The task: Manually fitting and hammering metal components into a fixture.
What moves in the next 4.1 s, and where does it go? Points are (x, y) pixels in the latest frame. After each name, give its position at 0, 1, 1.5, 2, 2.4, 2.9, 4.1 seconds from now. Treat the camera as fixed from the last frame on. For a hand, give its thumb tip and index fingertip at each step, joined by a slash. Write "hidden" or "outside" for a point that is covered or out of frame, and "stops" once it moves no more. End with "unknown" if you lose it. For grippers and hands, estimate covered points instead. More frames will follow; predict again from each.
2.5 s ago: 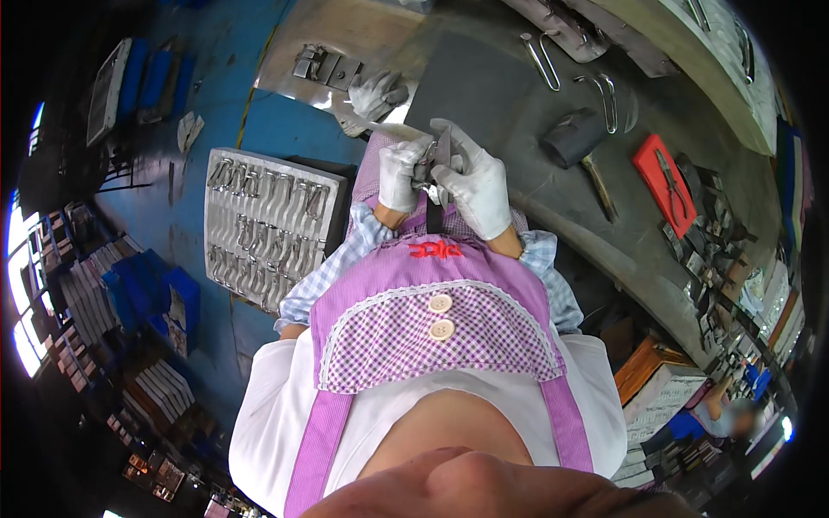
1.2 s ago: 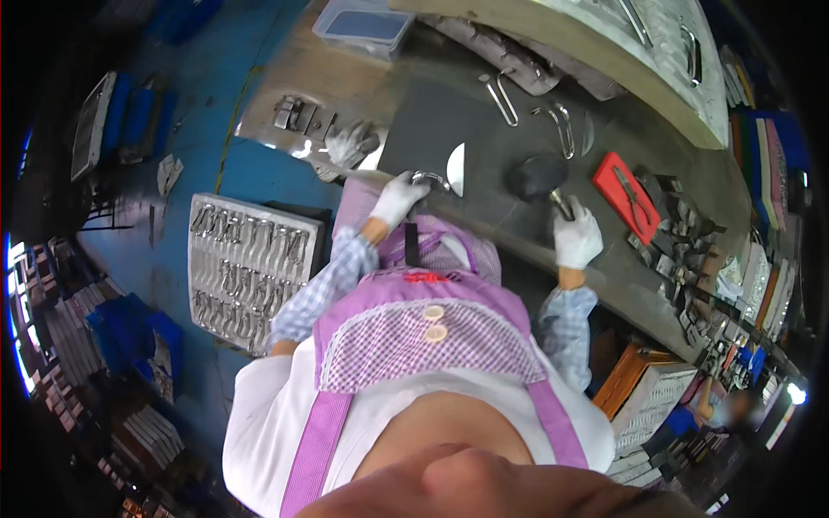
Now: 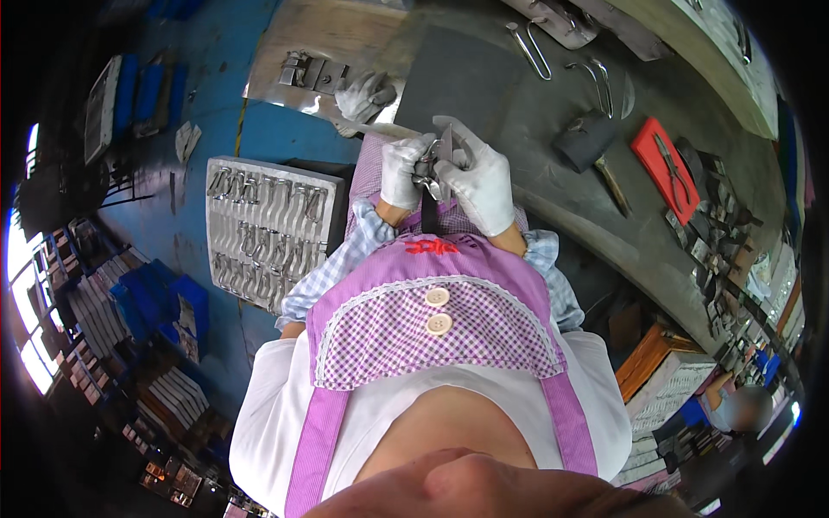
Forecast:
black rubber mallet with wooden handle: (592, 149) (556, 127) (585, 133) (590, 144) stops
half-moon metal gauge plate: (444, 150) (485, 122) (485, 122) (475, 132) (443, 153) (457, 120) (469, 99)
curved chrome metal handle: (427, 170) (449, 110) (451, 122) (438, 144) (428, 171) (395, 137) hidden
left hand: (429, 149)/(436, 141) (447, 129)/(431, 129) (438, 153)/(429, 138) (433, 124)/(450, 134) (430, 156)/(437, 145) (414, 127)/(422, 151) (273, 189)/(273, 181)
right hand: (443, 163)/(442, 120) (552, 141)/(549, 141) (595, 157)/(604, 155) (468, 149)/(480, 121) (445, 169)/(443, 124) (460, 122)/(465, 92) (502, 112)/(501, 91)

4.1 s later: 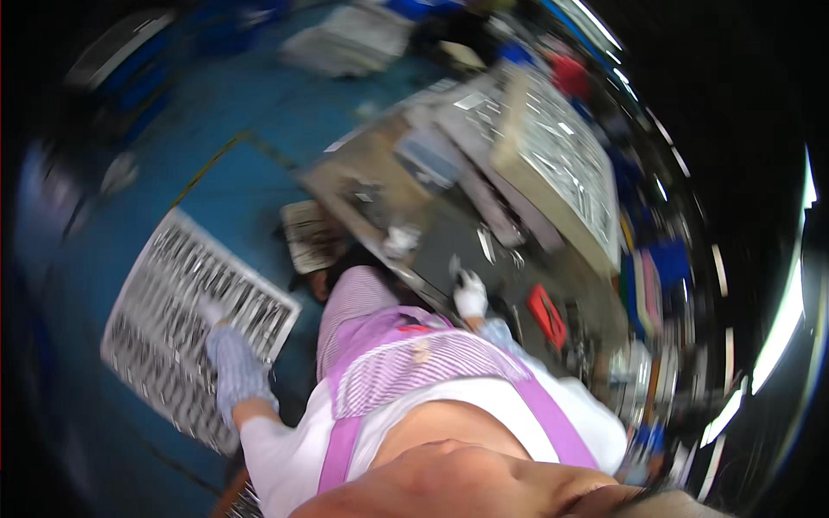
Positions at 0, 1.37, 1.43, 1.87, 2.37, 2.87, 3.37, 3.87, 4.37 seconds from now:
black rubber mallet with wooden handle: (508, 300) (508, 300) (508, 300) (500, 306) (482, 288) (530, 285) stops
half-moon metal gauge plate: (455, 267) (455, 267) (455, 267) (455, 267) (455, 267) (443, 273) (452, 272) (445, 279) (450, 288)
curved chrome metal handle: (487, 245) (467, 251) (458, 254) (430, 262) (424, 269) (440, 273) (438, 279) (439, 289) (430, 271)
left hand: (202, 292)/(200, 284) (458, 253)/(457, 256) (460, 256)/(459, 262) (429, 262)/(421, 264) (416, 273)/(409, 270) (446, 281)/(433, 270) (434, 262)/(438, 271) (436, 270)/(437, 280) (432, 274)/(418, 264)
right hand: (459, 285)/(461, 272) (458, 272)/(457, 271) (453, 281)/(452, 279) (495, 320)/(504, 316) (471, 297)/(474, 293) (439, 282)/(449, 264) (456, 278)/(458, 258) (451, 287)/(450, 262) (489, 294)/(498, 279)

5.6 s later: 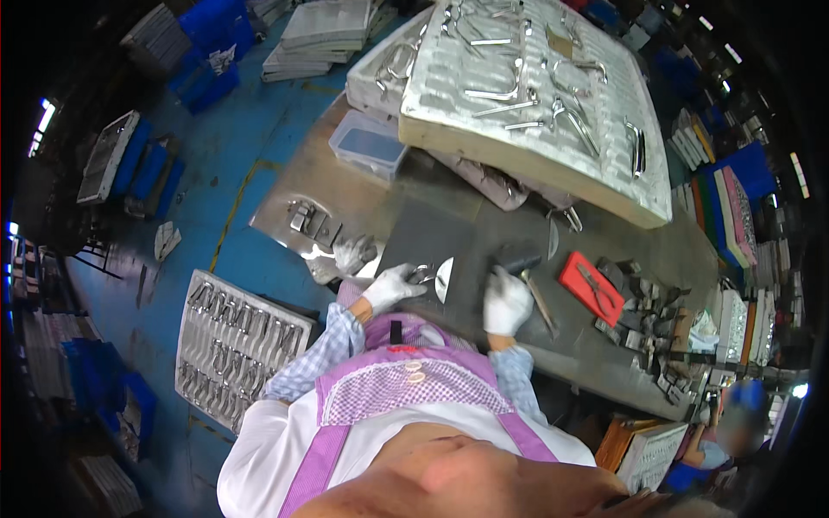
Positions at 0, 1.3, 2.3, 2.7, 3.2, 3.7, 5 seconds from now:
black rubber mallet with wooden handle: (521, 265) (521, 265) (497, 226) (525, 261) stops
half-moon metal gauge plate: (443, 280) (413, 286) (437, 266) (437, 266) (427, 278) (403, 283) (428, 253)
curved chrome metal handle: (421, 273) (400, 304) (418, 270) (414, 277) (394, 289) (390, 304) (249, 343)
left hand: (424, 286)/(419, 279) (402, 286)/(407, 287) (418, 280)/(414, 302) (416, 286)/(417, 302) (387, 274)/(397, 286) (387, 286)/(394, 288) (262, 332)/(262, 327)
right hand: (487, 283)/(498, 272) (411, 298)/(413, 269) (456, 260)/(459, 254) (521, 277)/(530, 273) (424, 289)/(429, 269) (404, 295)/(408, 264) (447, 262)/(446, 247)

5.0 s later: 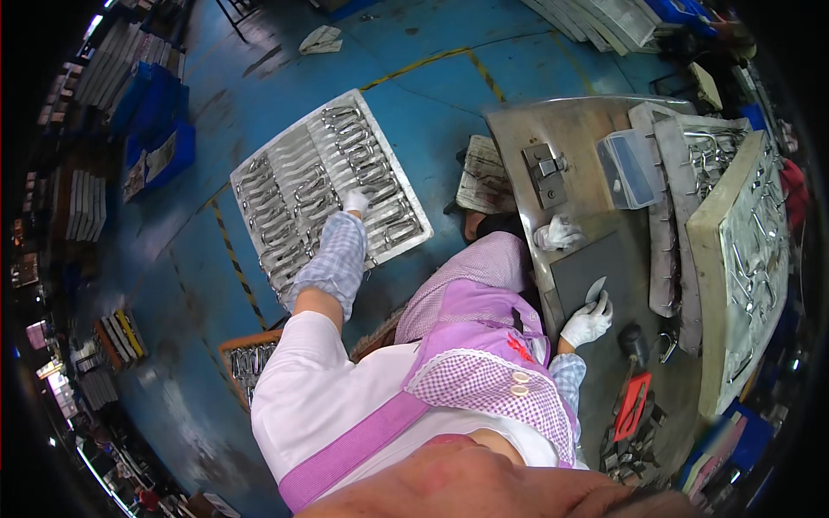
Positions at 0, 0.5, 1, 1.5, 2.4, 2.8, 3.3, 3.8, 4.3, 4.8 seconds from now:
black rubber mallet with wooden handle: (633, 347) (633, 347) (633, 347) (633, 347) (607, 319) (657, 366) (657, 366) (657, 366) (637, 363) (620, 340)
half-moon metal gauge plate: (596, 290) (596, 290) (596, 290) (596, 290) (596, 290) (596, 290) (573, 306) (568, 311) (594, 312) (589, 313)
curved chrome metal handle: (668, 344) (668, 344) (666, 327) (608, 323) (562, 268) (564, 290) (534, 299) (533, 305) (555, 279) (559, 276)
left hand: (376, 191)/(380, 188) (376, 169)/(376, 174) (542, 229)/(548, 221) (609, 337)/(601, 330) (569, 276)/(566, 273) (563, 300)/(561, 290) (546, 285)/(549, 288) (539, 295)/(546, 292) (558, 284)/(554, 272) (561, 285)/(552, 282)
right hand: (598, 305)/(608, 295) (595, 305)/(600, 293) (662, 340)/(671, 336) (603, 338)/(612, 335) (588, 338)/(594, 331) (611, 319)/(625, 315) (573, 313)/(590, 295) (561, 319)/(579, 296) (616, 376)/(636, 373) (585, 346)/(594, 338)

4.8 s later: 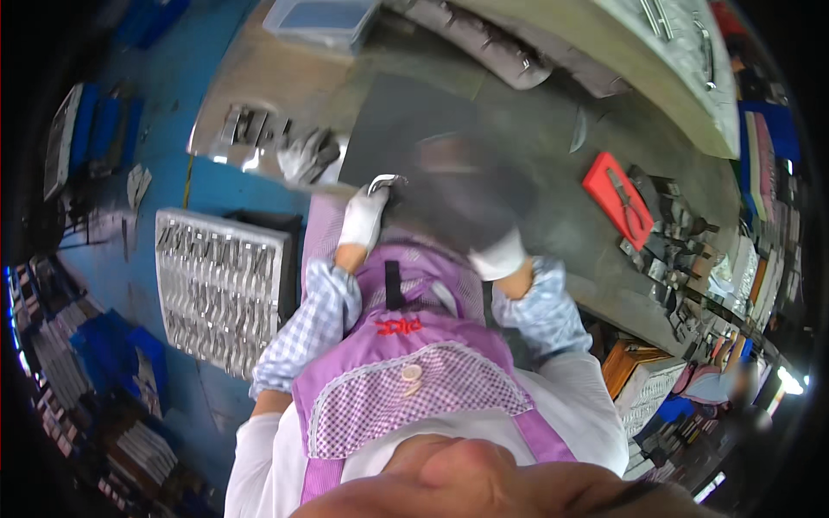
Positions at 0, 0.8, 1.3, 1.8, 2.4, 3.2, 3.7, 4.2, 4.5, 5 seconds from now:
black rubber mallet with wooden handle: (473, 194) (558, 187) stops
half-moon metal gauge plate: (431, 191) (423, 203) (385, 236) (431, 170) stops
curved chrome metal handle: (385, 183) (378, 236) (373, 257) (274, 293) (241, 286) hidden hidden hidden hidden hidden
left hand: (390, 191)/(388, 193) (372, 224)/(379, 218) (367, 232)/(378, 233) (265, 276)/(270, 278) (246, 286)/(243, 281) (234, 312)/(229, 309) (266, 325)/(259, 328) (273, 314)/(266, 318) (289, 310)/(271, 314) (274, 312)/(266, 311)
right hand: (460, 228)/(461, 211) (415, 219)/(426, 186) (383, 257)/(379, 212) (461, 179)/(460, 154) (465, 178)/(463, 160) (467, 178)/(466, 159) (463, 175)/(461, 156) (461, 173)/(459, 155) unknown

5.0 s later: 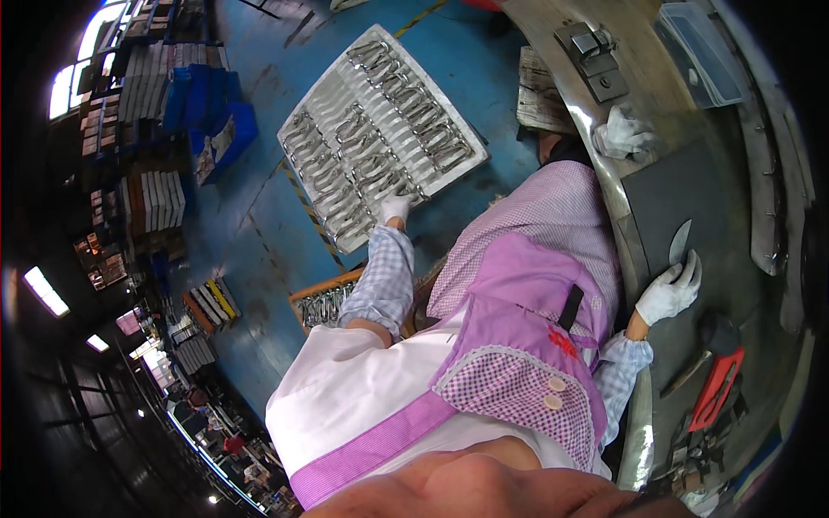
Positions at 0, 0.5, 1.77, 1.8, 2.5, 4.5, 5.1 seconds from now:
black rubber mallet with wooden handle: (714, 342) (714, 342) (714, 342) (714, 342) (714, 342) (737, 291) (719, 310)
bunch of chrome metal handles: hidden (398, 184) (442, 184) (444, 195) (793, 307) (797, 274) (797, 274)
curved chrome metal handle: hidden hidden hidden hidden hidden (653, 196) (628, 238)
left hand: (416, 193)/(407, 185) (409, 186)/(396, 182) (418, 189)/(426, 184) (429, 192)/(438, 186) (763, 207)/(751, 214) (646, 195)/(637, 208) (632, 240)/(629, 232)
right hand: (683, 265)/(693, 251) (684, 263)/(694, 250) (669, 245)/(687, 219) (650, 228)/(671, 194) (732, 232)/(727, 220) (687, 287)/(696, 285) (662, 235)/(687, 227)

